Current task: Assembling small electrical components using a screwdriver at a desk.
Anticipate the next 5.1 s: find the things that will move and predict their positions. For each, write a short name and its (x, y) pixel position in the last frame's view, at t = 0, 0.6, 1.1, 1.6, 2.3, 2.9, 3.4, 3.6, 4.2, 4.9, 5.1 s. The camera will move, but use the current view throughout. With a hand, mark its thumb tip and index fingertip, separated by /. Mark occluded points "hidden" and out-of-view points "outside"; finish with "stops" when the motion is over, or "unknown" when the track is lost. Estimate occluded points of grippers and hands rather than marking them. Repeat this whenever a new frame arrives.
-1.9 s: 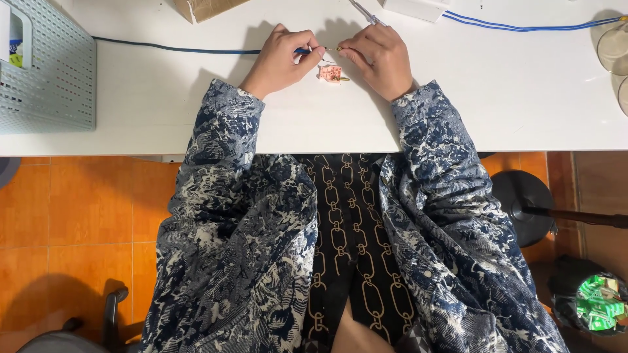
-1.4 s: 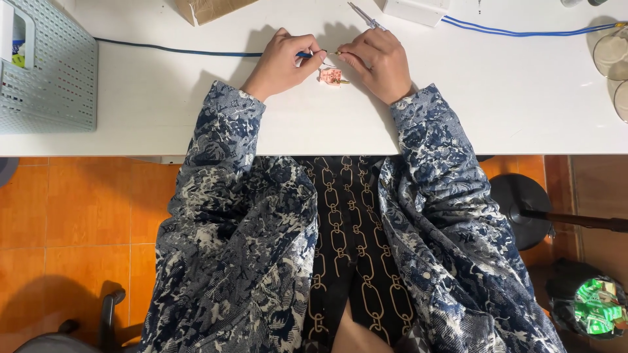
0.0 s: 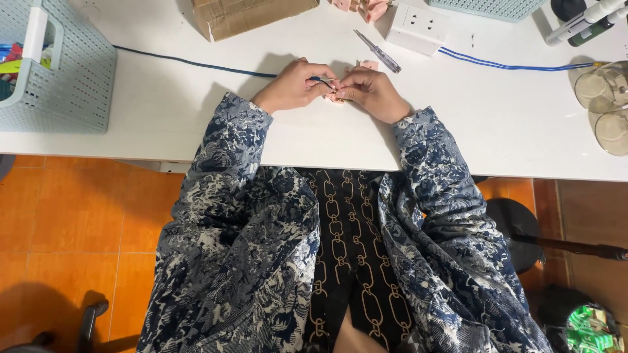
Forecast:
small brass plug pin: (337, 88) hidden hidden (336, 83) (338, 78) (348, 69) (348, 71) (346, 73) (344, 75) stops
left hand: (334, 91)/(340, 85) (333, 94)/(333, 90) (337, 96)/(332, 86) (331, 84)/(334, 78) (328, 81)/(334, 83) (332, 73)/(325, 73) (329, 70)/(321, 77) (331, 73)/(323, 80) (332, 75)/(322, 82) stops
right hand: (337, 97)/(333, 89) (332, 98)/(334, 94) (332, 98)/(334, 93) (334, 89)/(338, 83) (336, 83)/(339, 78) (350, 73)/(350, 69) (349, 74)/(348, 68) (346, 78)/(346, 69) (345, 79)/(344, 72) stops

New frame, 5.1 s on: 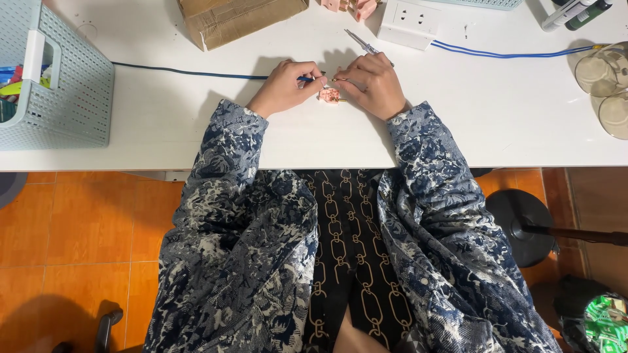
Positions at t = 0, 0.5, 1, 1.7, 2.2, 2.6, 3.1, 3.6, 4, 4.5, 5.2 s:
left hand: (325, 80)/(316, 88) (326, 81)/(320, 91) (325, 81)/(321, 90) (325, 80)/(321, 89) (326, 82)/(320, 91) (326, 84)/(324, 90) (324, 106)/(329, 82) (328, 102)/(331, 89) (327, 102)/(332, 89) (326, 102)/(329, 90) (326, 100)/(325, 97)
right hand: (336, 84)/(335, 75) (336, 85)/(335, 76) (336, 85)/(335, 76) (336, 86)/(336, 78) (336, 86)/(336, 78) (335, 87)/(335, 79) (337, 92)/(336, 85) (336, 89)/(335, 86) (343, 91)/(335, 86) (343, 92)/(339, 90) (344, 93)/(339, 89)

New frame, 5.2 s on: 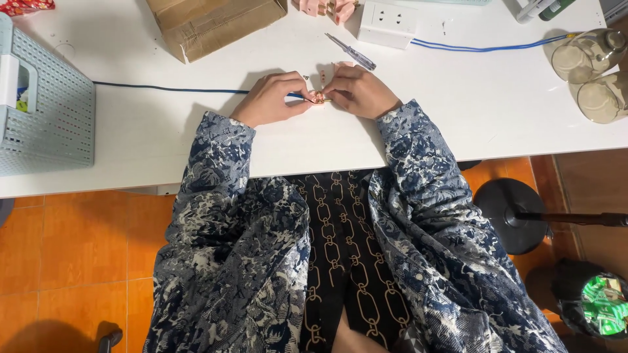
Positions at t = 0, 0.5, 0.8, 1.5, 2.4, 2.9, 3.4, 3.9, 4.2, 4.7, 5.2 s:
right hand: (328, 96)/(322, 93) (318, 93)/(318, 89) stops

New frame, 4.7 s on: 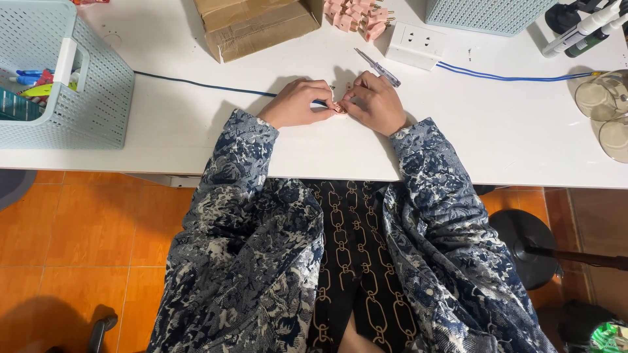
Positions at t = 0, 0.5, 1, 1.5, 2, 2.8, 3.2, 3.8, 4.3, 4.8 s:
left hand: (331, 113)/(329, 111) (331, 112)/(329, 112) (331, 113)/(328, 111) (335, 112)/(334, 109) (335, 112)/(332, 110) (337, 100)/(332, 104) (342, 107)/(334, 106) (338, 99)/(331, 105) stops

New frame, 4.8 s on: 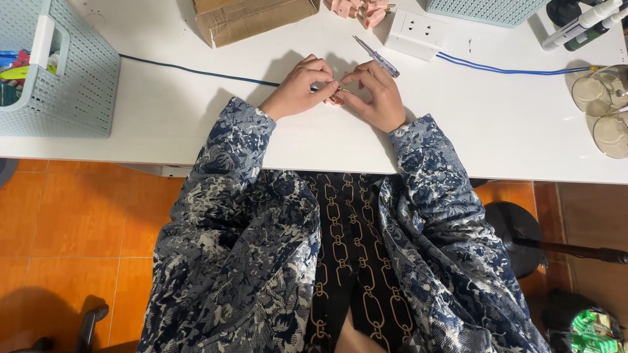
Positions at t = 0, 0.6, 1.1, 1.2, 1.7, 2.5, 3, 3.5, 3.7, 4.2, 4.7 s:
small brass plug pin: (341, 86) (341, 87) (343, 89) (345, 90) (343, 94) (346, 96) (345, 96) (343, 98) (342, 99) hidden hidden
left hand: (337, 86)/(330, 95) (337, 85)/(334, 94) (335, 98)/(335, 92) (333, 103)/(333, 97) (332, 103)/(333, 101) (335, 102)/(330, 101) (334, 101)/(330, 100) (334, 101)/(331, 101) (333, 101)/(331, 100) (339, 104)/(335, 98) (338, 103)/(334, 99)
right hand: (339, 94)/(344, 81) (341, 93)/(343, 85) (345, 93)/(345, 85) (347, 95)/(347, 88) (344, 101)/(342, 93) (348, 100)/(347, 92) (347, 102)/(346, 94) (343, 104)/(342, 97) (341, 103)/(339, 98) (343, 107)/(341, 99) (345, 107)/(342, 101)

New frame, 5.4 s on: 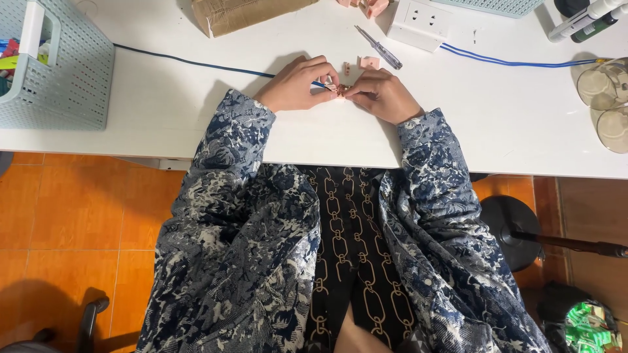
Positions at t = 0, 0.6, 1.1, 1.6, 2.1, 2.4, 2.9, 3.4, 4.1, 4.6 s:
left hand: (335, 95)/(334, 87) (334, 96)/(331, 93) (332, 95)/(331, 92) (330, 95)/(328, 93) (330, 95)/(328, 91) (330, 97)/(330, 91) (329, 95)/(330, 91) (329, 94)/(329, 90) (330, 97)/(330, 91) (328, 58)/(331, 48)
right hand: (349, 101)/(343, 95) (344, 97)/(339, 84) (340, 96)/(338, 86) (341, 94)/(340, 86) (339, 95)/(344, 86) (343, 95)/(344, 88) (341, 94)/(345, 88) (341, 93)/(345, 86) (340, 95)/(343, 88) (367, 60)/(365, 55)

